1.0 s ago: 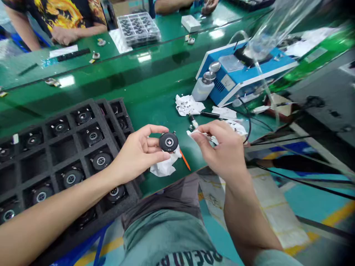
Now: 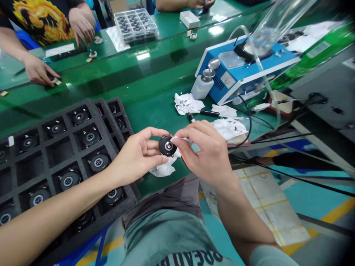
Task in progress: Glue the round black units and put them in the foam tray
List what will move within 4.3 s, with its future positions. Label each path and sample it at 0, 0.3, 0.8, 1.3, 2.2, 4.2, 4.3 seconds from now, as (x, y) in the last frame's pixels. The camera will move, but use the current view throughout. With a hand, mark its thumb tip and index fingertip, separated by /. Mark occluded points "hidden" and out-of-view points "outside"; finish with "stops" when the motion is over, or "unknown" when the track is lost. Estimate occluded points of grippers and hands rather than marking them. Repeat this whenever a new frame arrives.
round black watch unit: (168, 146) (169, 146) (168, 151) (168, 146) (162, 144) (90, 122) (134, 129)
small folded white wipe: (174, 139) (186, 129) (167, 140) (193, 141) (189, 150) stops
left hand: (174, 161)/(169, 138) (175, 161)/(170, 137) (175, 167)/(173, 144) (175, 164)/(169, 137) (170, 161)/(163, 135) (111, 129)/(104, 116) (142, 134)/(131, 118)
right hand: (176, 139)/(175, 144) (191, 128)/(190, 134) (169, 139)/(168, 145) (197, 140)/(195, 138) (187, 150)/(186, 142) (199, 130)/(198, 126) (199, 130)/(197, 125)

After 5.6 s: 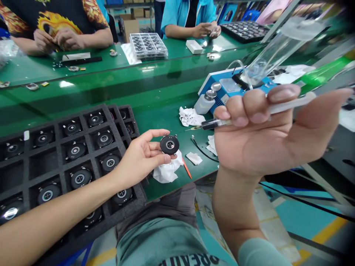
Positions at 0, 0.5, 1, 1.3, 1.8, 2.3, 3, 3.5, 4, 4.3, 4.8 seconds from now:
round black watch unit: (169, 145) (168, 144) (167, 147) (167, 145) (166, 146) (165, 145) (165, 144) (165, 144) (176, 167) (175, 170) (168, 150)
glue syringe: (252, 114) (194, 146) (189, 148) (196, 147) (189, 152) (188, 151) (190, 153) (180, 151) (129, 117) (117, 122) (225, 107)
left hand: (176, 158)/(170, 135) (175, 159)/(170, 135) (174, 161)/(168, 138) (174, 161)/(167, 136) (173, 161)/(167, 137) (172, 160)/(165, 136) (173, 160)/(165, 135) (172, 158)/(166, 135) (178, 185)/(181, 159) (177, 188)/(181, 163) (175, 165)/(170, 142)
right hand: (346, 78)/(250, 100) (176, 148)/(174, 149) (173, 147)/(174, 154) (176, 145)/(175, 147) (176, 147)/(174, 152) (175, 146)/(172, 151) (176, 146)/(174, 149) (179, 149)/(176, 152) (127, 124)/(136, 129) (115, 133)/(120, 131) (265, 59)/(252, 102)

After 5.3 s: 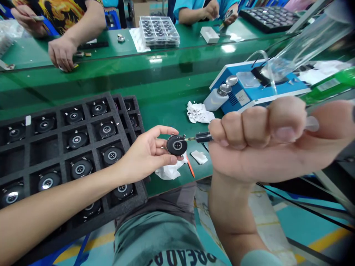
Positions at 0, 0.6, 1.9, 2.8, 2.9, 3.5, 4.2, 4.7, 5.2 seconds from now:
glue syringe: (244, 132) (238, 132) (237, 133) (236, 135) (236, 135) (237, 137) (239, 136) (238, 131) (238, 131)

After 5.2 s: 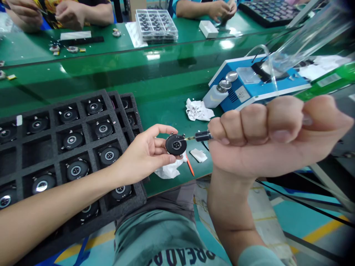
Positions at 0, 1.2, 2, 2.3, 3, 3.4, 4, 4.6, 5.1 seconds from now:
round black watch unit: (176, 145) (176, 144) (176, 144) (176, 143) (176, 143) (176, 144) (176, 144) (173, 140) (178, 129)
glue syringe: (242, 129) (244, 132) (244, 135) (242, 136) (250, 131) (247, 130) (235, 125) (220, 90) (204, 121)
left hand: (180, 161)/(177, 135) (180, 159)/(177, 135) (181, 159)/(177, 134) (181, 158)/(176, 134) (181, 159)/(176, 134) (181, 159)/(177, 134) (181, 160)/(177, 134) (184, 155)/(175, 131) (190, 144)/(173, 119)

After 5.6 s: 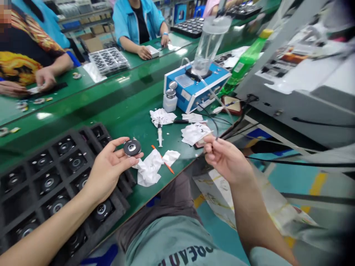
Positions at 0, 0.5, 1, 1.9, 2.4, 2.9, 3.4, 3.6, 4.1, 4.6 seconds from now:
round black watch unit: (132, 148) (152, 138) (150, 142) (155, 144) (155, 143) (162, 153) (154, 145) stops
thin black hose with nozzle: (217, 132) (216, 136) (189, 131) (198, 139) (195, 137) (200, 133) (201, 136) stops
left hand: (143, 157)/(130, 140) (160, 147)/(149, 130) (161, 151)/(151, 134) (158, 148)/(156, 134) (149, 144)/(153, 134) (165, 164)/(164, 135) (163, 157)/(156, 134) stops
right hand: (213, 142)/(206, 139) (187, 144)/(183, 142) (176, 135)/(173, 135) (175, 136)/(171, 134) (166, 136)/(165, 132) (169, 131)/(166, 128) (184, 139)/(182, 138) (180, 140)/(177, 140) (180, 140)/(177, 139) unknown

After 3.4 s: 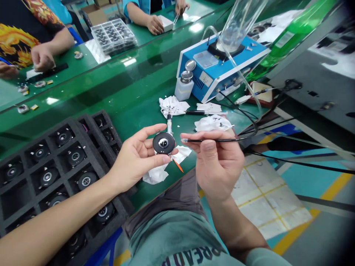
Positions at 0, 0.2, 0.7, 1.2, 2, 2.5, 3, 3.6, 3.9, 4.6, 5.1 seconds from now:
thin black hose with nozzle: (241, 138) (235, 138) (235, 137) (235, 137) (235, 137) (235, 137) (233, 137) (233, 137) (233, 138) stops
right hand: (207, 139)/(204, 137) (201, 140)/(195, 138) (201, 139)/(196, 138) unknown

